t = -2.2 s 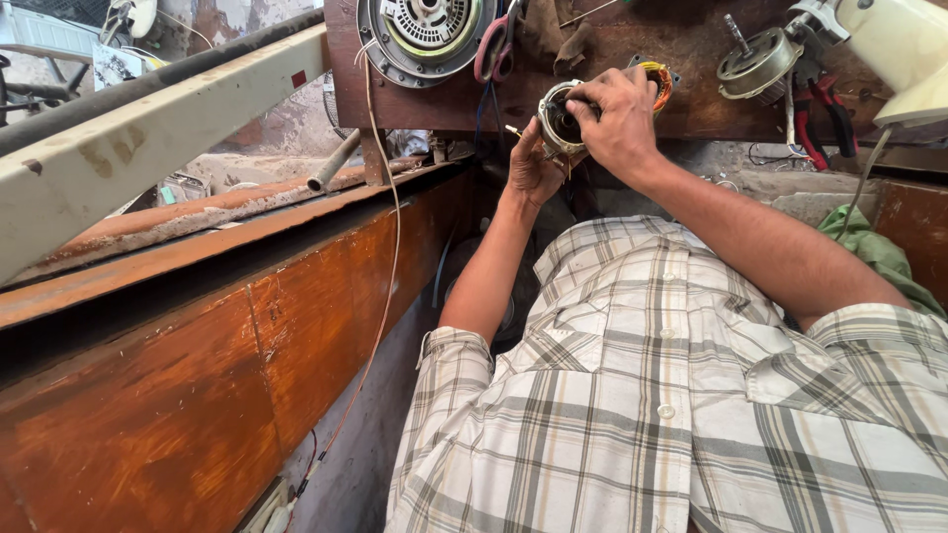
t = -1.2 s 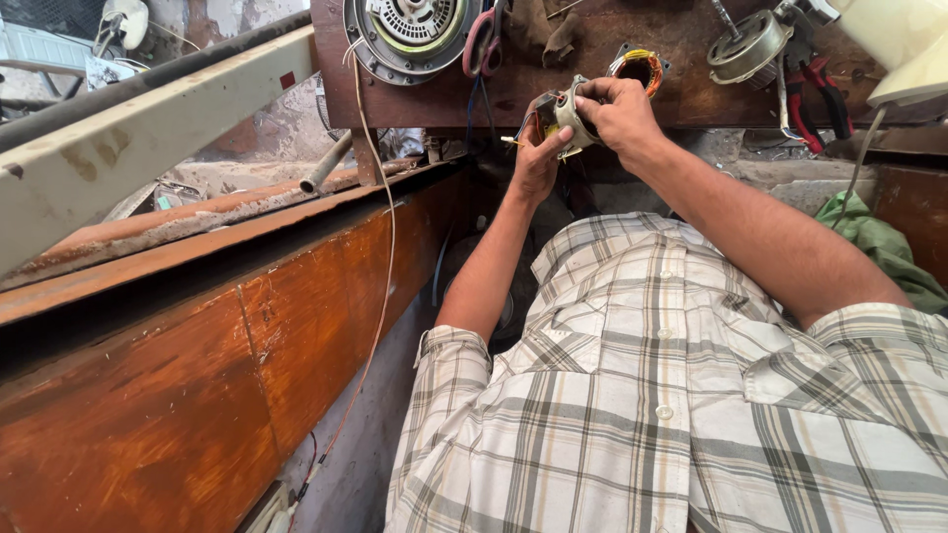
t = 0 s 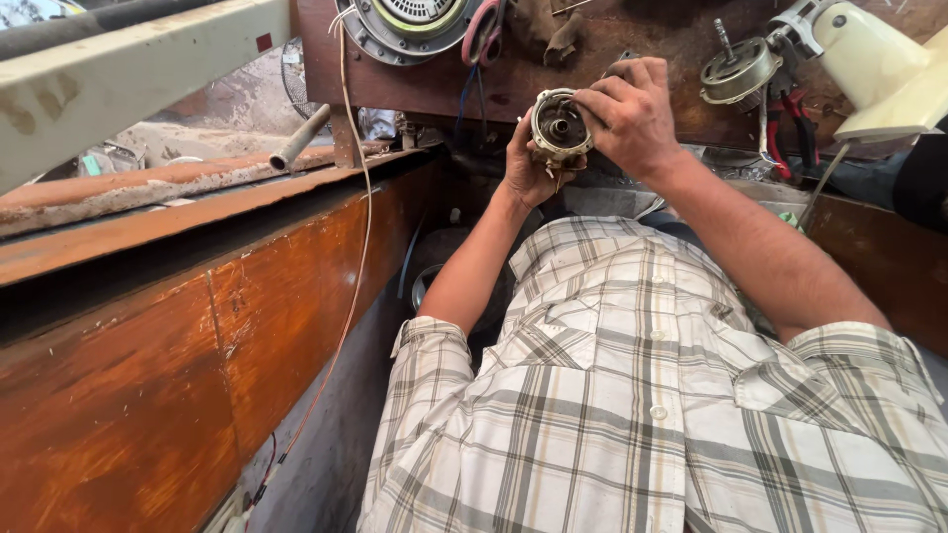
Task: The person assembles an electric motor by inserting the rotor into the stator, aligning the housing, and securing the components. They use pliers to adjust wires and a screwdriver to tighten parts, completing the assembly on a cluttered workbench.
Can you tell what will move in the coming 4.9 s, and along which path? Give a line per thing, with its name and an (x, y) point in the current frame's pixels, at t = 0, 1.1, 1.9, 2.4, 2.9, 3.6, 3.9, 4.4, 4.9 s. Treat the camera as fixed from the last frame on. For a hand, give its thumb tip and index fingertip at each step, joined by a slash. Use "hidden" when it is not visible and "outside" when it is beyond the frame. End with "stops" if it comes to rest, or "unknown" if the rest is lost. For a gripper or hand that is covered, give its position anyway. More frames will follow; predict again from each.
round metal motor end housing with gearbox: (560, 126) (577, 139) (575, 146) (575, 138) (585, 132) (592, 119) (596, 108) (564, 106) (561, 117)
stator with orange and yellow windings: (645, 79) (645, 79) (645, 79) (645, 79) (645, 79) (645, 79) (645, 79) (645, 79) (653, 97)
left hand: (525, 109)/(576, 119) (558, 107)/(587, 153) (555, 119)/(581, 152) (553, 115)/(583, 143) (564, 142)/(570, 116) (527, 68)/(536, 68) (566, 86)/(582, 83) (543, 67)/(565, 75) (548, 80)/(568, 88)
right hand: (581, 108)/(581, 96) (611, 124)/(606, 117) (604, 136)/(598, 130) (594, 127)/(599, 108) (575, 157)/(635, 90) (582, 150)/(601, 142) (591, 134)/(609, 130) (613, 116)/(683, 43) (637, 141)/(669, 70)

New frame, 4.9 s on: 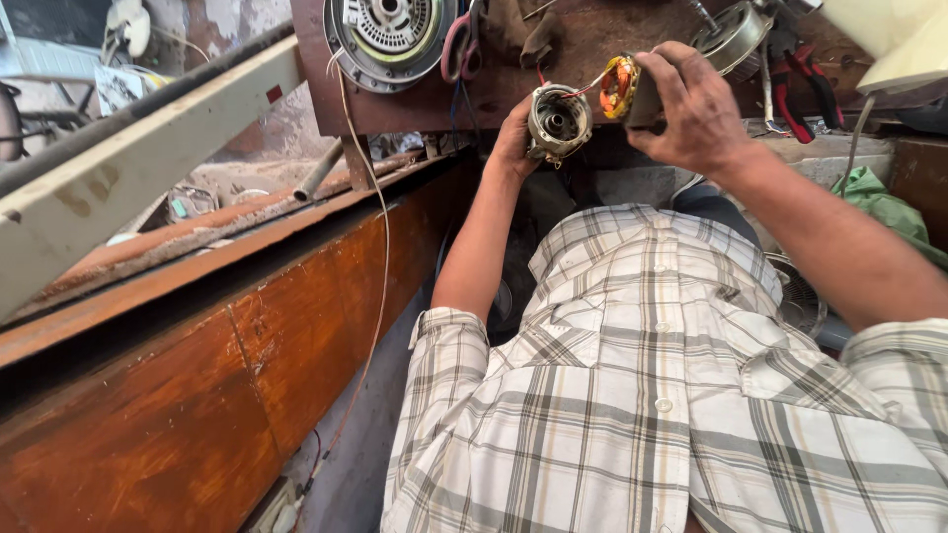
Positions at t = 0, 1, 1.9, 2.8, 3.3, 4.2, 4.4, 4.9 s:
round metal motor end housing with gearbox: (558, 120) (662, 159) (631, 139) (732, 128) (737, 138) (750, 184) (753, 187) (751, 169)
stator with orange and yellow windings: (631, 89) (711, 128) (715, 117) (799, 132) (810, 141) (816, 200) (815, 204) (821, 175)
left hand: (538, 87)/(560, 90) (701, 117)/(718, 135) (636, 94)/(666, 98) (715, 57)/(735, 67) (723, 193)/(741, 91) (725, 242)/(752, 137) (726, 245)/(754, 140) (735, 228)/(762, 111)
right hand: (632, 133)/(644, 59) (714, 184)/(677, 168) (678, 157)/(713, 107) (711, 183)/(870, 95) (762, 199)/(883, 88) (770, 247)/(863, 142) (773, 251)/(858, 144) (758, 236)/(867, 115)

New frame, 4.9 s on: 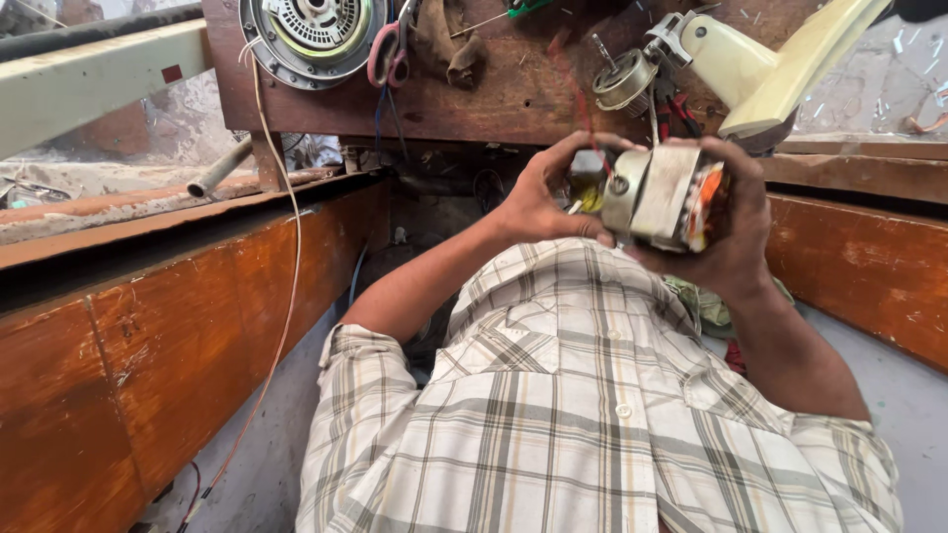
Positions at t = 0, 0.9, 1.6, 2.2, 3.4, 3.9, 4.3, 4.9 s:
round metal motor end housing with gearbox: (621, 191) (544, 150) (547, 148) (536, 179) (605, 110) hidden hidden hidden
stator with orange and yellow windings: (675, 197) (573, 191) (568, 185) (573, 194) (598, 163) (570, 162) (575, 167) (613, 186)
left hand: (610, 245)/(628, 138) (520, 176)/(538, 148) (518, 183)/(534, 150) (555, 245)/(549, 122) (605, 196)/(577, 120) (588, 189)/(551, 121) (590, 194)/(560, 121) (606, 227)/(595, 115)
right hand: (629, 254)/(708, 146) (557, 235)/(607, 148) (613, 184)/(605, 163) (625, 178)/(606, 164) (597, 287)/(593, 274) (723, 204)/(705, 197) (692, 200)/(670, 217) (634, 230)/(627, 141)

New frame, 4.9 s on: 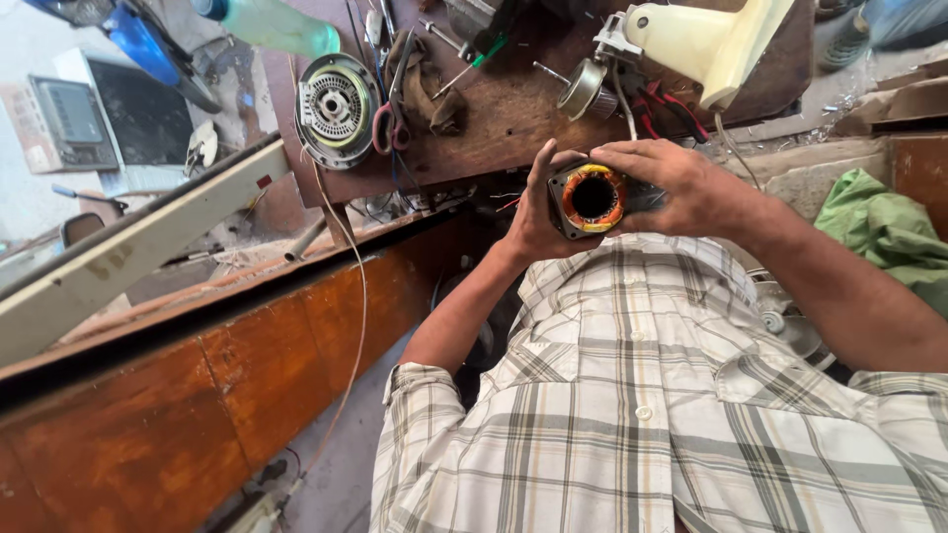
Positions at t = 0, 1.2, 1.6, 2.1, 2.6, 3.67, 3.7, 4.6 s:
stator with orange and yellow windings: (591, 198) (449, 163) (425, 165) (421, 175) (444, 145) (498, 96) (499, 98) (572, 84)
rotor with steel shaft: (573, 84) (573, 84) (573, 84) (519, 77) (559, 29) (682, 48) (680, 47) (689, 62)
cream fan stand with metal motor cover: (699, 41) (699, 41) (699, 41) (635, 46) (699, 10) outside outside (732, 19)
left hand: (604, 236)/(548, 142) (481, 194)/(433, 133) (465, 195)/(414, 145) (467, 199)/(411, 159) (486, 178)/(432, 126) (537, 118)/(480, 69) (535, 121)/(479, 72) (550, 101)/(572, 54)
right hand: (624, 236)/(594, 155) (644, 153)/(669, 132) (547, 140)/(553, 62) (548, 130)/(561, 79) (564, 92)/(587, 19) (702, 102)/(766, 28) (702, 103)/(766, 29) (715, 127)/(780, 47)

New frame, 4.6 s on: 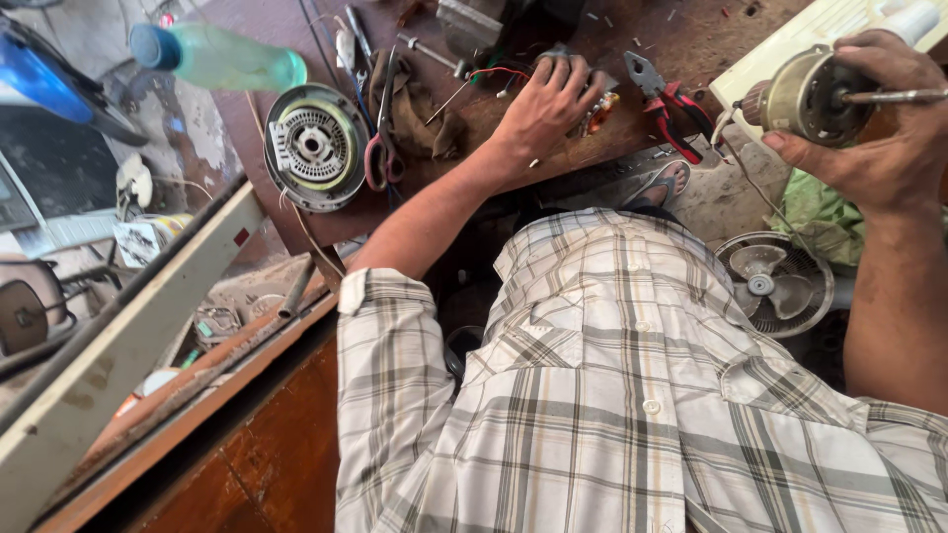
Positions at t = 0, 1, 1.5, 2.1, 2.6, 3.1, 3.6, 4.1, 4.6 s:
round metal motor end housing with gearbox: (551, 81) (531, 92) (564, 79) stops
rotor with steel shaft: (767, 101) (811, 99) (848, 115) (913, 192) (935, 217) (919, 218) (911, 220) (903, 222) (911, 227)
cream fan stand with metal motor cover: (800, 44) (788, 74) (802, 83) (764, 186) (768, 193) (760, 218) (754, 223) (747, 224) (744, 212)
left hand: (568, 119)/(590, 72) (556, 112)/(595, 56) (673, 118)/(680, 70) (682, 86)/(680, 70) (806, 133)/(802, 125) (863, 180)/(847, 179) (851, 186)/(862, 178) (846, 195)/(867, 172) (695, 74)/(698, 57)
right hand: (777, 147)/(850, 66) (826, 141)/(918, 68) (860, 156)/outside outside outside outside outside outside outside

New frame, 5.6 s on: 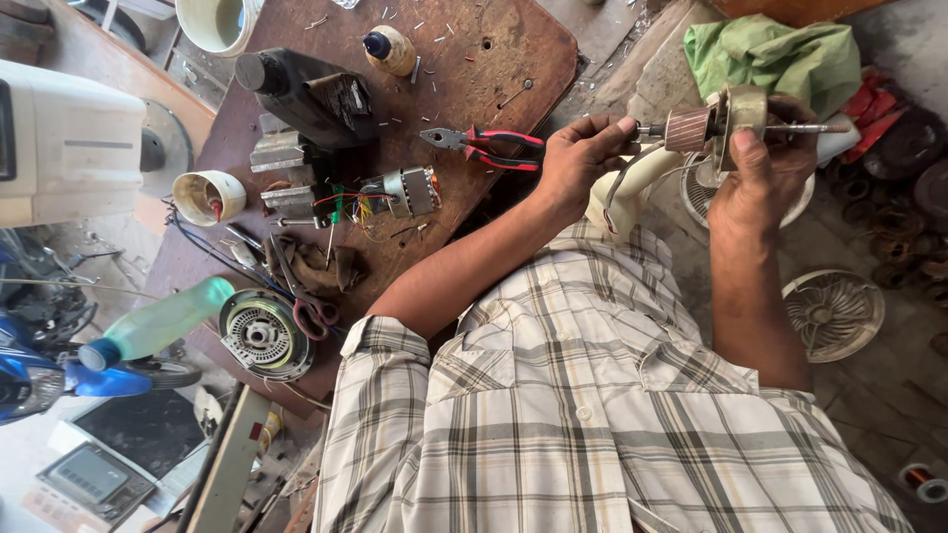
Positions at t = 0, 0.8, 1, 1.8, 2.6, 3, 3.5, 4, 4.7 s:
rotor with steel shaft: (687, 129) (686, 130) (686, 133) (683, 131) (691, 133) (687, 140) (716, 141) (712, 121) (795, 137)
cream fan stand with metal motor cover: (630, 185) (632, 187) (631, 186) (629, 186) (635, 190) (625, 196) (651, 152) (662, 163) (644, 159)
left hand: (623, 123)/(625, 125) (625, 133)/(634, 118) (624, 134)/(632, 120) (620, 140)/(631, 125) (656, 182)/(644, 98) (675, 180)/(678, 109) (699, 179)/(700, 108) (698, 154)/(692, 99) (674, 158)/(685, 93)
right hand: (740, 136)/(771, 100) (737, 136)/(771, 100) (739, 137)/(770, 101) (738, 138)/(773, 102) (746, 141)/(770, 108) (744, 147)/(778, 102) (774, 176)/(817, 92) (770, 220)/(846, 97) (722, 209)/(841, 94)

